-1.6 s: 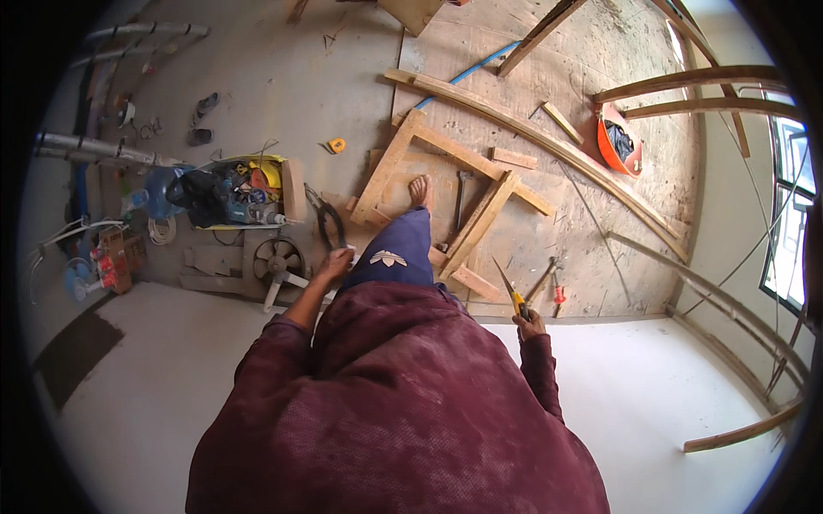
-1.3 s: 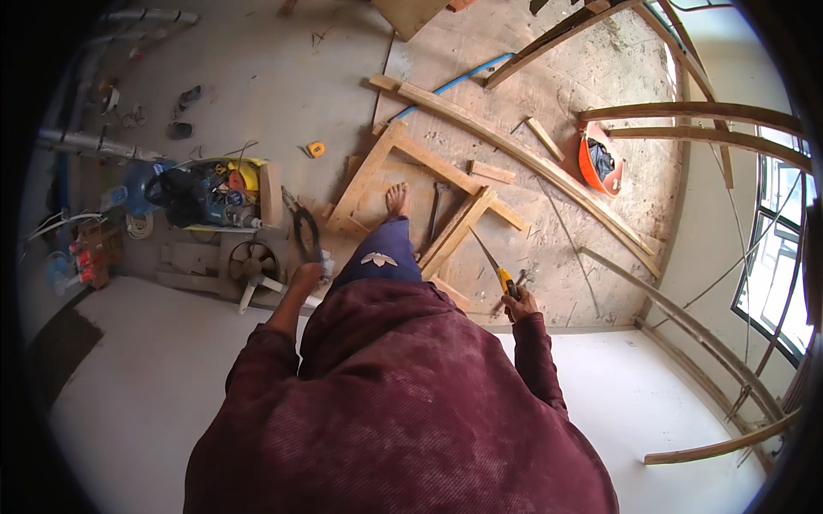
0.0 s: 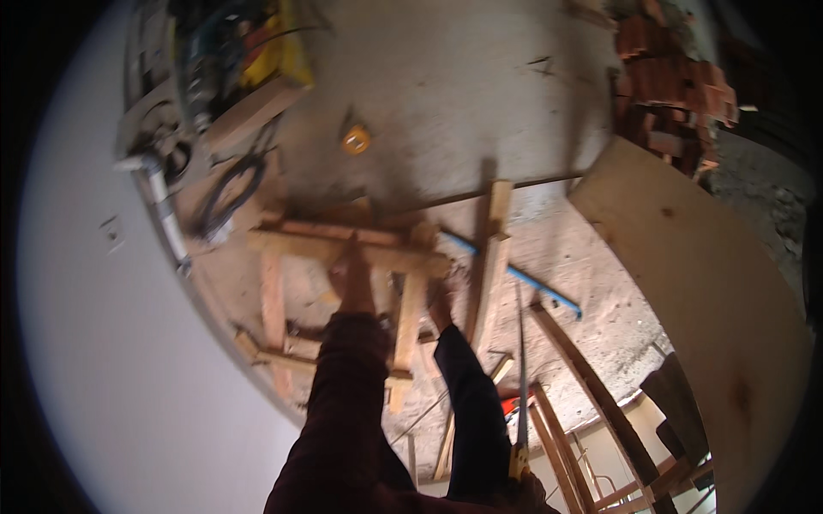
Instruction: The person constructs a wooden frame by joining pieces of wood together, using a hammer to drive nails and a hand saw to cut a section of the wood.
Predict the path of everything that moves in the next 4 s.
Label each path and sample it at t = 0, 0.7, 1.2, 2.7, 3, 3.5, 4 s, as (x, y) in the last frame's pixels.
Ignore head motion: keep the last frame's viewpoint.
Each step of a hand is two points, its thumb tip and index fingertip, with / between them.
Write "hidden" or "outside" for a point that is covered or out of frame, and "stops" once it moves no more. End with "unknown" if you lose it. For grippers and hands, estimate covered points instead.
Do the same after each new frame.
hand saw with yellow handle: (522, 411) (548, 366) (578, 334) (524, 397) (473, 402) (515, 346) (466, 350)
wooden frame with two legs: (350, 257) (327, 367) (365, 385) hidden hidden hidden hidden
left hand: (343, 238)/(345, 240) (336, 377)/(332, 366) (389, 405)/(369, 377) unknown
right hand: (494, 491)/(518, 470) (534, 460)/(555, 433) (571, 422)/(587, 394) (492, 446)/(518, 424) (450, 445)/(464, 430) (484, 377)/(495, 375) (435, 357)/(424, 355)

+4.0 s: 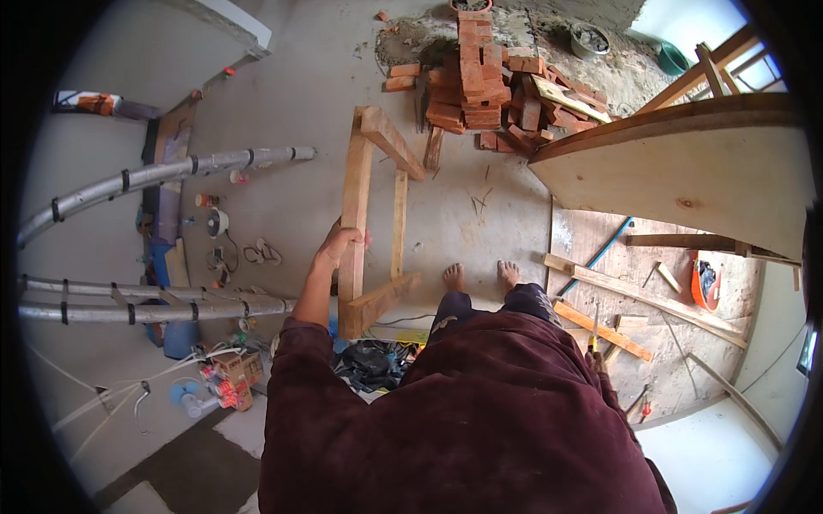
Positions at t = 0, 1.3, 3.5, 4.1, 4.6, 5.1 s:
hand saw with yellow handle: (595, 334) (578, 348) (586, 243) stops
wooden frame with two legs: (373, 221) (377, 230) (391, 239) (420, 230) (416, 228) (402, 232)
long wooden beam: (649, 298) (649, 298) (603, 303) (523, 203) (514, 201) (535, 228)
left hand: (359, 237)/(363, 223) (359, 222)/(338, 204) (376, 252)/(363, 250) (430, 256)/(410, 205) (423, 257)/(402, 212) (413, 184)/(401, 188)
right hand: (586, 351)/(588, 352) (548, 363)/(564, 351) (564, 300)/(562, 277) (490, 205)/(493, 196) (458, 202)/(474, 153) (513, 245)/(513, 200)

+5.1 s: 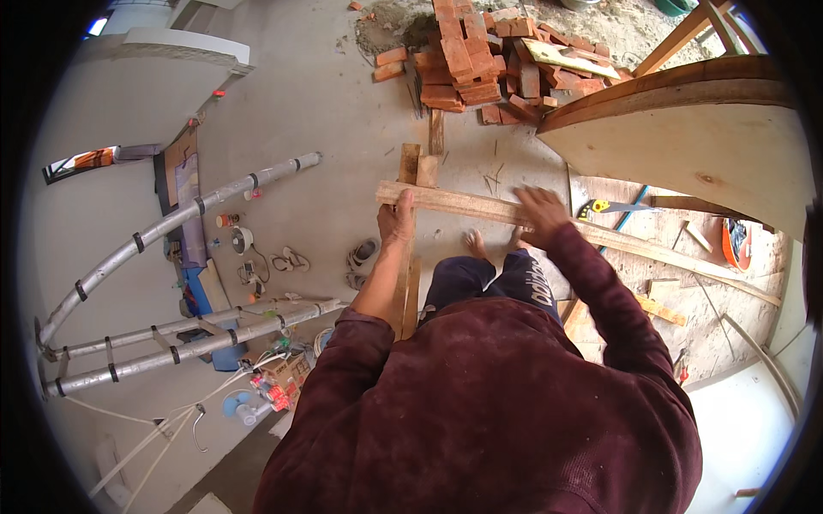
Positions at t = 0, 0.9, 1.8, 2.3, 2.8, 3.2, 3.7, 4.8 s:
wooden frame with two legs: (411, 238) (399, 228) (402, 216) (426, 171) (411, 191) (410, 190) (412, 213) (406, 252)
long wooden beam: (540, 221) (495, 207) (486, 211) (497, 202) (482, 205) (491, 205) (517, 219) (531, 216)
left hand: (413, 191)/(405, 192) (414, 200)/(401, 184) (416, 203)/(400, 184) (412, 197)/(402, 188) (402, 185)/(406, 184) (409, 185)/(407, 178) (399, 183)/(409, 180) (397, 178)/(402, 176)
right hand: (524, 235)/(517, 190) (513, 220)/(519, 205) (501, 228)/(499, 193) (361, 346)/(314, 186) (604, 424)/(751, 202) (403, 457)/(456, 380) (549, 309)/(560, 299) (526, 332)/(535, 323)

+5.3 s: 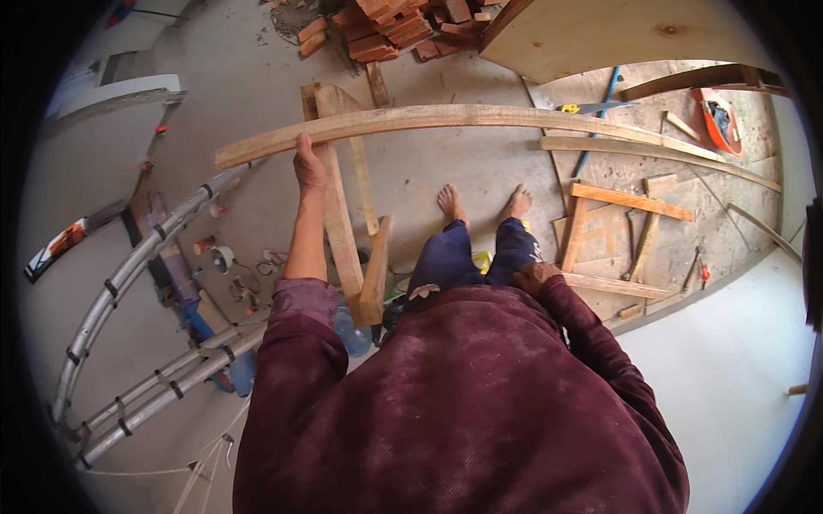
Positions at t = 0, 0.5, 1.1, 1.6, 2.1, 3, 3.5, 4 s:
wooden frame with two legs: (347, 212) (355, 209) (346, 177) (338, 140) (337, 144) (356, 166) (360, 187) (344, 229)
long wooden beam: (495, 116) (489, 106) (498, 151) (499, 186) (516, 185) (525, 163) (491, 99) (491, 99)
left hand: (304, 134)/(311, 133) (316, 131)/(332, 130) (334, 148)/(334, 141) (329, 157)/(325, 150) (337, 153)/(327, 148) (341, 146)/(331, 135) (378, 202)/(325, 164) (396, 372)/(395, 367)
right hand: (514, 276)/(524, 278) (486, 142)/(473, 96) (491, 144)/(473, 121) (485, 145)/(469, 128) (491, 144)/(473, 126) (495, 149)/(482, 104) (509, 234)/(505, 213) (563, 273)/(567, 272)

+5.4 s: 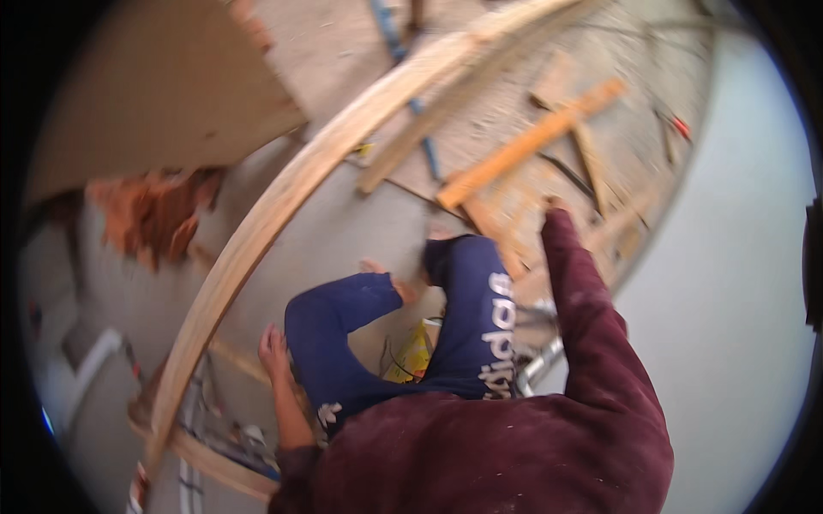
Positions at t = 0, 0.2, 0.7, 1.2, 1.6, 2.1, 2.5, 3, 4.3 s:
long wooden beam: (309, 167) (309, 167) (309, 167) (309, 167) (309, 167) (309, 167) (181, 491) stops
dark metal hatchet hammer: (567, 175) (560, 178) (581, 180) (617, 184) (666, 193) outside outside outside (197, 512)
left hand: (274, 334)/(274, 327) (264, 320)/(264, 315) (282, 249)/(278, 251) (279, 251)/(278, 252) (270, 359)/(262, 355) (153, 507)/(149, 498) (154, 464)/(152, 458) (159, 468)/(155, 463) (169, 485)/(167, 475)
right hand: (541, 204)/(537, 198) (547, 182)/(546, 177) (547, 166)/(548, 158) (514, 148)/(519, 137) (573, 202)/(562, 177) outside outside outside outside/(240, 512)

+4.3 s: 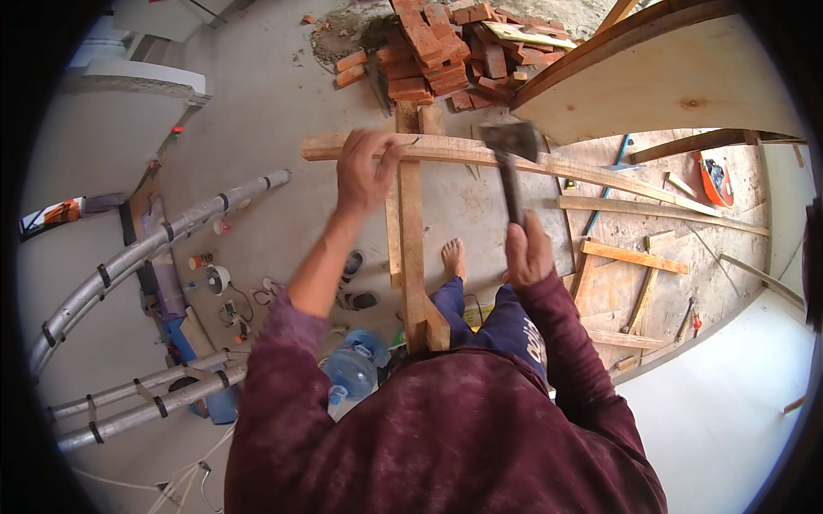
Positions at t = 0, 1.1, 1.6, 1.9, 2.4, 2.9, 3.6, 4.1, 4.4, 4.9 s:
dark metal hatchet hammer: (511, 184) (456, 165) (455, 161) (620, 203) (579, 177) (469, 166) (668, 152) (686, 178) (471, 138) (555, 110)
left hand: (402, 153)/(392, 150) (389, 136)/(393, 137) (391, 132)/(394, 135) (386, 135)/(388, 135) (389, 133)/(389, 134) (396, 130)/(395, 132) (390, 139)/(392, 140) (388, 136)/(389, 139) (391, 125)/(395, 127) (395, 132)/(396, 130)
right hand: (509, 227)/(507, 228) (471, 205)/(481, 200) (479, 201)/(491, 199) (539, 222)/(520, 201) (527, 215)/(512, 204) (496, 200)/(503, 199) (587, 178)/(564, 161) (611, 191)/(560, 165) (482, 176)/(488, 181) (533, 179)/(526, 167)

